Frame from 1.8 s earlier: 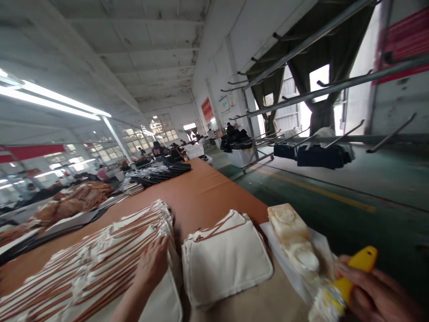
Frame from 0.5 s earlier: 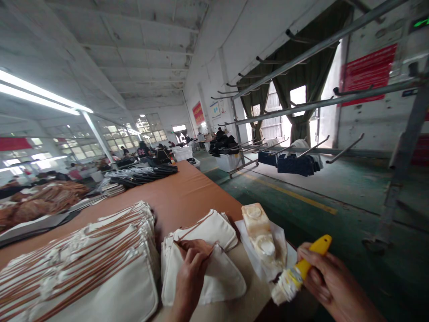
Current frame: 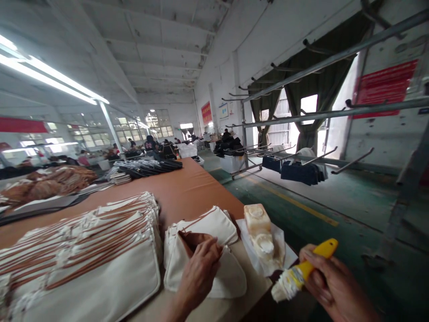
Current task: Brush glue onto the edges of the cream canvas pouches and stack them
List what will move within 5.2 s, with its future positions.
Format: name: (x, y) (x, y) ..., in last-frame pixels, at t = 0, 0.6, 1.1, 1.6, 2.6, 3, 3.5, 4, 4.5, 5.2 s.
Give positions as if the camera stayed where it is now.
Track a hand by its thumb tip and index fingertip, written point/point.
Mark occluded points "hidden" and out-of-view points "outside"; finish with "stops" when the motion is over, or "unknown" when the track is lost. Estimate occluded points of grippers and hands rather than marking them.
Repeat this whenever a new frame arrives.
yellow-handled glue brush: (304, 270) (304, 258) (291, 243) (267, 247) (270, 250) (272, 251) (344, 229) (302, 248) (276, 254) (254, 243)
cream canvas pouch with brown trim: (208, 267) (207, 262) (216, 269) (223, 290) (225, 295) (225, 298) (232, 248) (195, 290) (201, 288) (225, 307)
left hand: (215, 262)/(219, 260) (232, 241)/(229, 235) (226, 249)/(223, 252) (229, 262)/(225, 265) (240, 281)/(237, 285) (237, 279)/(234, 286) (214, 209)/(212, 220) (186, 262)/(185, 265) (205, 250)/(199, 253) (230, 271)/(225, 276)
right hand: (307, 252)/(310, 268) (308, 241)/(312, 260) (294, 233)/(294, 241) (260, 243)/(258, 250) (269, 231)/(272, 243) (269, 239)/(274, 251) (348, 216)/(359, 237) (303, 235)/(305, 247) (277, 239)/(278, 247) (249, 237)/(252, 245)

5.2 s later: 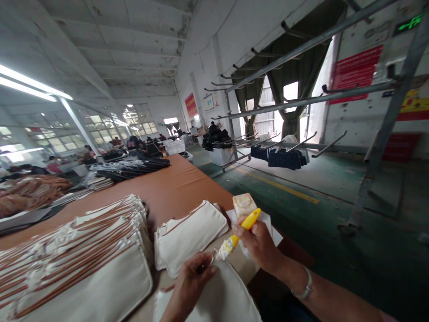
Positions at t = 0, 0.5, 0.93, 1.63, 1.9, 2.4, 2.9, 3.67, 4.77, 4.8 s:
yellow-handled glue brush: (238, 235) (234, 238) (243, 231) (255, 238) (261, 247) (271, 227) (283, 226) (258, 220) (245, 235) (242, 237)
cream canvas pouch with brown trim: (214, 300) (225, 300) (231, 306) outside outside (101, 290) stops
cream canvas pouch with brown trim: (192, 235) (192, 235) (192, 235) (192, 235) (192, 235) (193, 235) (195, 234) (197, 251) (204, 282) (204, 283)
left hand: (218, 265)/(214, 270) (225, 270)/(223, 278) (229, 279)/(224, 289) (182, 286)/(176, 297) (124, 264)/(111, 275) (189, 221)/(188, 217) (202, 209)/(198, 209) (194, 235)/(191, 240) (206, 256)/(210, 254) (206, 257)/(210, 254)
right hand: (233, 230)/(236, 237) (232, 230)/(237, 240) (240, 223)/(245, 230) (252, 228)/(254, 233) (257, 233)/(264, 244) (269, 218)/(274, 231) (282, 218)/(285, 231) (257, 218)/(256, 222) (239, 231)/(240, 235) (237, 232)/(238, 236)

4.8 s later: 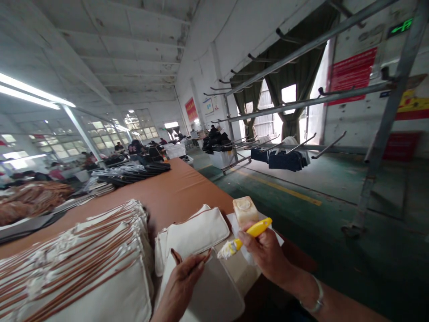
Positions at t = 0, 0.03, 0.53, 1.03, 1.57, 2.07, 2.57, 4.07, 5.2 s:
yellow-handled glue brush: (244, 239) (241, 241) (236, 244) (243, 250) (257, 241) (303, 213) (282, 225) (241, 243) (247, 241)
cream canvas pouch with brown trim: (204, 288) (204, 289) (205, 296) (207, 307) (213, 303) (228, 264) (202, 293) (222, 310) outside
left hand: (206, 262)/(210, 259) (206, 263)/(210, 260) (213, 274)/(216, 275) (217, 292)/(219, 291) (212, 287)/(211, 290) (196, 236)/(199, 246) (191, 262)/(186, 278) (221, 280)/(221, 284) (179, 296)/(171, 312)
right hand: (238, 235)/(239, 240) (236, 237)/(237, 241) (234, 240)/(235, 246) (240, 235)/(245, 242) (254, 227)/(261, 236) (305, 202)/(311, 216) (280, 217)/(283, 225) (237, 234)/(240, 243) (245, 227)/(254, 240)

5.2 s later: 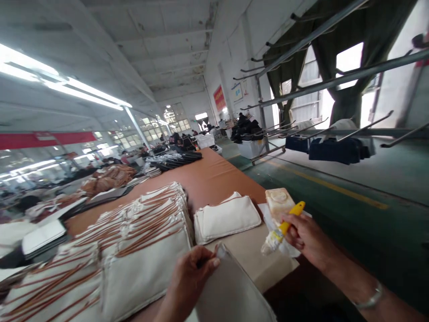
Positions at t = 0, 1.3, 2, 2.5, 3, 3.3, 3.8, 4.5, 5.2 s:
yellow-handled glue brush: (284, 228) (320, 232) (299, 213) (296, 224) (289, 218) (273, 219) (290, 214) (281, 227) (342, 207)
cream canvas pouch with brown trim: (228, 293) hidden hidden hidden (178, 253) stops
cream canvas pouch with brown trim: (229, 218) (233, 217) (238, 239) (239, 254) (251, 267) (254, 269) (255, 276) (253, 275) (227, 253)
left hand: (219, 259)/(213, 268) (240, 196)/(237, 195) (231, 222)/(229, 227) (238, 234)/(238, 242) (242, 241)/(245, 242) (246, 246)/(249, 248) (252, 260)/(255, 264) (257, 268)/(260, 268) (209, 249)/(205, 252)
right hand: (281, 215)/(292, 229) (322, 220)/(331, 240) (297, 211)/(296, 215) (296, 225)/(294, 228) (289, 210)/(288, 216) (269, 215)/(271, 219) (287, 205)/(289, 214) (280, 212)/(285, 221) (346, 193)/(353, 206)

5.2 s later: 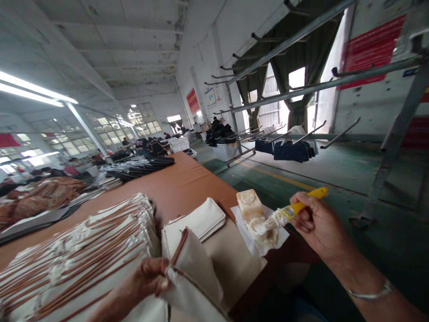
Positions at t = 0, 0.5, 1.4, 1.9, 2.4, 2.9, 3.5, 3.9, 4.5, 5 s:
yellow-handled glue brush: (295, 208) (277, 224) (247, 233) (258, 236) (254, 237) (233, 238) (233, 237) (237, 235) (235, 243) (258, 244)
cream canvas pouch with brown trim: (194, 277) (191, 299) (215, 287) (211, 287) (212, 284) (219, 300) (228, 303) (232, 308) (230, 313) outside
left hand: (170, 280)/(167, 283) (176, 274)/(174, 283) (203, 264)/(196, 261) (199, 267)/(201, 260) (204, 260)/(200, 260) (212, 271)/(214, 273) (220, 279)/(223, 285) (225, 294)/(217, 301) (223, 294)/(221, 308) (131, 320)/outside
right hand: (297, 196)/(302, 207) (274, 213)/(276, 222) (245, 220)/(249, 230) (259, 224)/(261, 229) (253, 225)/(261, 235) (228, 230)/(232, 235) (230, 227)/(235, 235) (234, 221)/(238, 229) (229, 232)/(235, 238) (253, 226)/(259, 234)

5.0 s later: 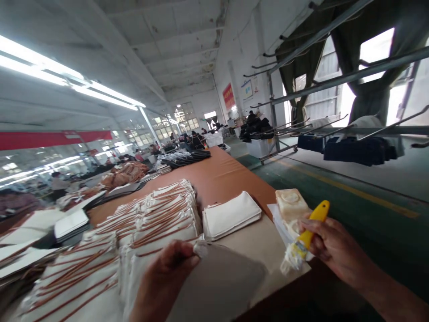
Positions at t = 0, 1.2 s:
left hand: (197, 259)/(189, 260) (231, 204)/(230, 203)

